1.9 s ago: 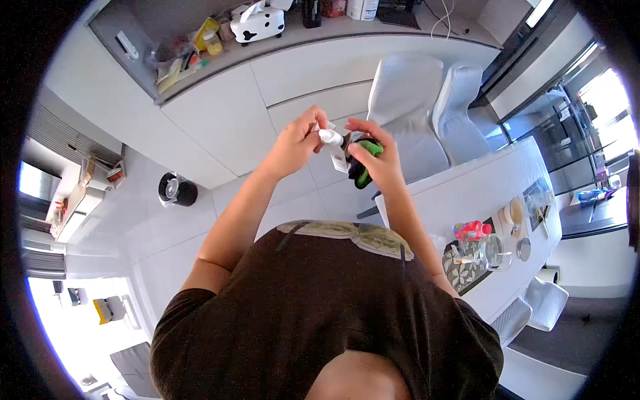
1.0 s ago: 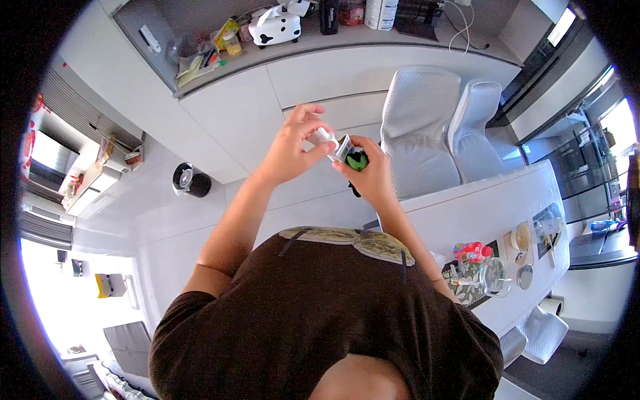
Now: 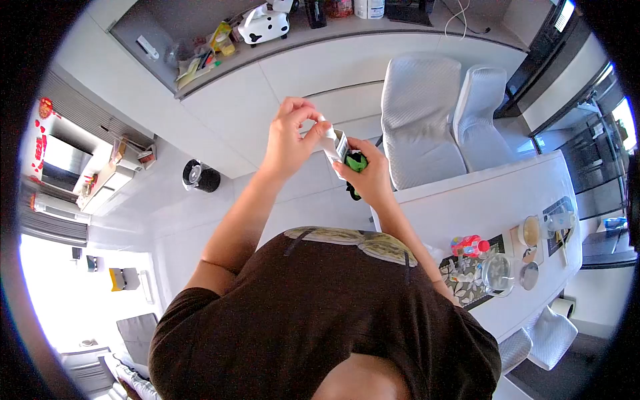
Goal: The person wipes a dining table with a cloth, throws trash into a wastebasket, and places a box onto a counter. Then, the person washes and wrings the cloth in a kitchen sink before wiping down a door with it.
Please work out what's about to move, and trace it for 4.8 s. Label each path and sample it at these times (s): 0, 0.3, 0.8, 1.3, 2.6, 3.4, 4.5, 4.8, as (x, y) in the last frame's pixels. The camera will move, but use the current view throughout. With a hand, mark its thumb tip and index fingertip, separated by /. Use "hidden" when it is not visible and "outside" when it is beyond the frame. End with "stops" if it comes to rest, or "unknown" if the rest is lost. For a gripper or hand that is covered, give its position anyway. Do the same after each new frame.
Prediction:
green and black cloth: (355, 166) (356, 169) (325, 143) (281, 114) (234, 65) (268, 25) (290, 32) (282, 39)
small white and blue box: (336, 147) (341, 151) (305, 125) (256, 93) (212, 48) (226, 1) (231, 3) (236, 8)
small white spray bottle: (327, 136) (328, 139) (297, 114) (256, 92) hidden hidden hidden hidden
left hand: (328, 126)/(321, 122) (326, 131)/(324, 128) (307, 113)/(298, 106) (255, 100)/(260, 82) (224, 53)/(224, 45) (224, 10)/(217, 5) (230, 11)/(225, 6) (236, 21)/(229, 19)
right hand: (336, 167)/(346, 143) (338, 169)/(348, 143) (312, 148)/(316, 119) (273, 121)/(273, 86) (229, 72)/(225, 50) (254, 33)/(264, 11) (281, 33)/(285, 25) (272, 40)/(275, 33)

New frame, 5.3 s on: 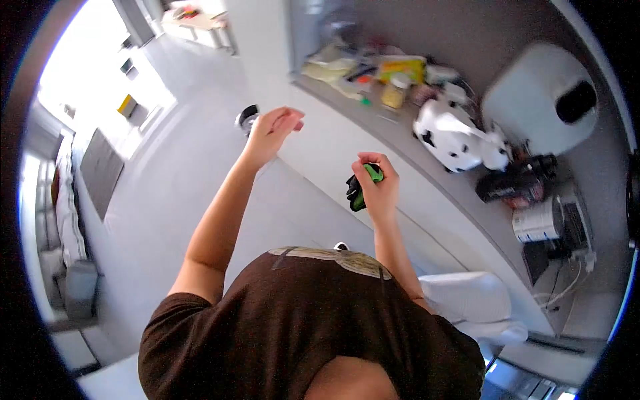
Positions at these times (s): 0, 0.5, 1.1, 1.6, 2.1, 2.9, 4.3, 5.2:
green and black cloth: (364, 184) (139, 241) (124, 344) outside outside hidden outside outside
left hand: (297, 116)/(302, 118) (117, 263)/(121, 258) (130, 366)/(131, 364) outside outside unknown
right hand: (355, 165)/(360, 160) (120, 223)/(127, 231) (114, 345)/(121, 350) outside outside unknown

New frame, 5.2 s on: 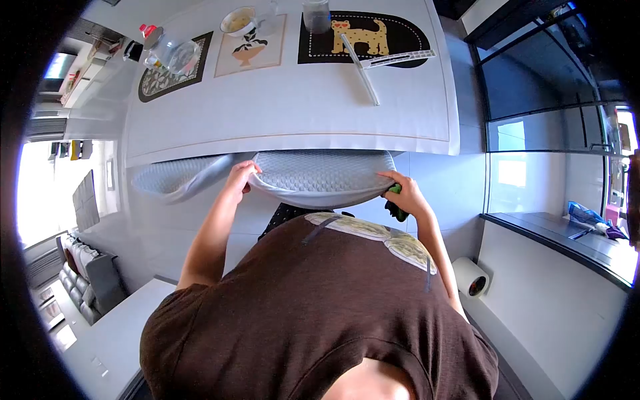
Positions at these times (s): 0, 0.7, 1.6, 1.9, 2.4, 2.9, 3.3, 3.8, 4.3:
green and black cloth: (395, 204) (445, 185) (291, 94) (299, 96) (297, 99) (398, 136) (494, 193) (537, 199) (540, 194)
left hand: (255, 168)/(258, 171) (306, 115)/(297, 108) (281, 122)/(285, 120) (283, 117)/(287, 115) (283, 117)/(288, 114) (302, 107)/(307, 107) (479, 144)/(481, 147) (530, 166)/(530, 171) (540, 170)/(540, 175)
right hand: (387, 194)/(380, 174) (456, 160)/(442, 164) (293, 100)/(288, 89) (304, 105)/(295, 93) (306, 105)/(294, 97) (404, 137)/(395, 133) (494, 189)/(493, 184) (540, 201)/(539, 193) (542, 200)/(543, 191)

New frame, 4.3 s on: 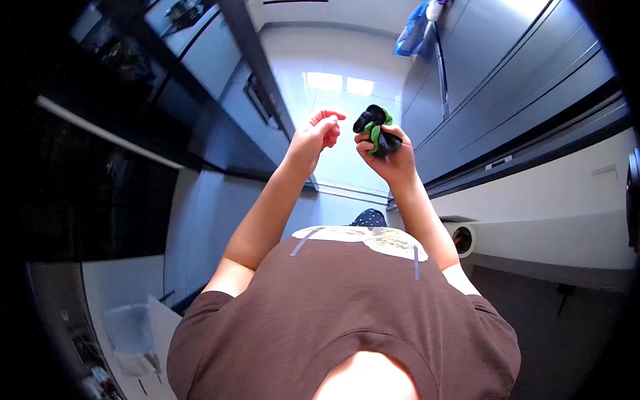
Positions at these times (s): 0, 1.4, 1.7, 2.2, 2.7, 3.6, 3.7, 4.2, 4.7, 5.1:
green and black cloth: (377, 130) outside outside outside outside outside outside outside outside outside
left hand: (334, 119)/(343, 117) (362, 3)/(365, 4) outside outside outside outside outside outside outside outside
right hand: (387, 127)/(372, 120) outside outside outside outside outside outside outside outside outside

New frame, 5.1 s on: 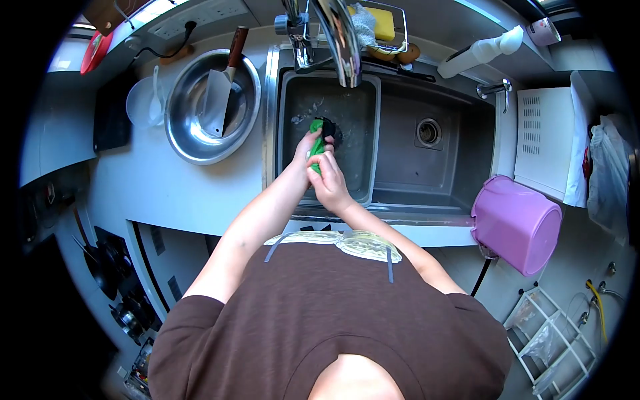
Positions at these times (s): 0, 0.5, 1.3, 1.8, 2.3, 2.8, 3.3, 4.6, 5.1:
green and black cloth: (321, 139) (329, 162) (334, 136) (327, 112) (322, 117) (348, 146) (345, 147) hidden (366, 186)
left hand: (315, 125)/(323, 127) (327, 141)/(336, 146) (308, 135)/(304, 130) (308, 132)/(308, 124) (306, 166)/(310, 154) (332, 151)/(344, 132) (355, 149)/(351, 139) (371, 149)/(363, 155) (373, 197)/(383, 168)
right hand: (314, 169)/(311, 164) (327, 143)/(332, 149) (362, 122)/(358, 120) (353, 120)/(349, 117) (324, 146)/(335, 121) (355, 153)/(351, 137) (319, 171)/(320, 152) (325, 170)/(321, 174) (345, 190)/(372, 172)

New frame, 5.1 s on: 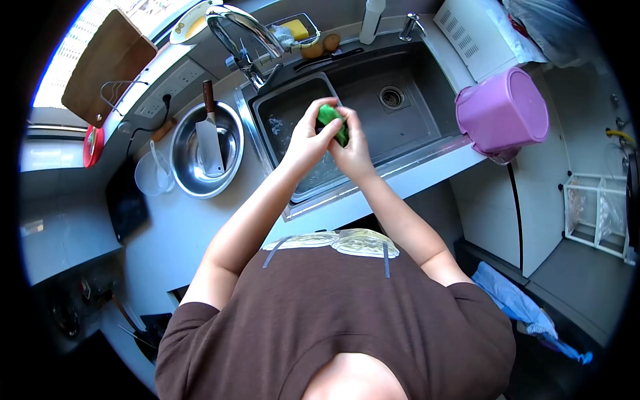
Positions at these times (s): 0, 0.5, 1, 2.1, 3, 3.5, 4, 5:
green and black cloth: (333, 123) (337, 150) (475, 319) outside outside outside outside outside
left hand: (339, 123)/(336, 103) (333, 152)/(335, 125) (461, 324)/(462, 316) outside outside outside outside outside
right hand: (321, 137)/(333, 113) (342, 156)/(348, 145) (491, 329)/(492, 315) outside outside outside outside outside

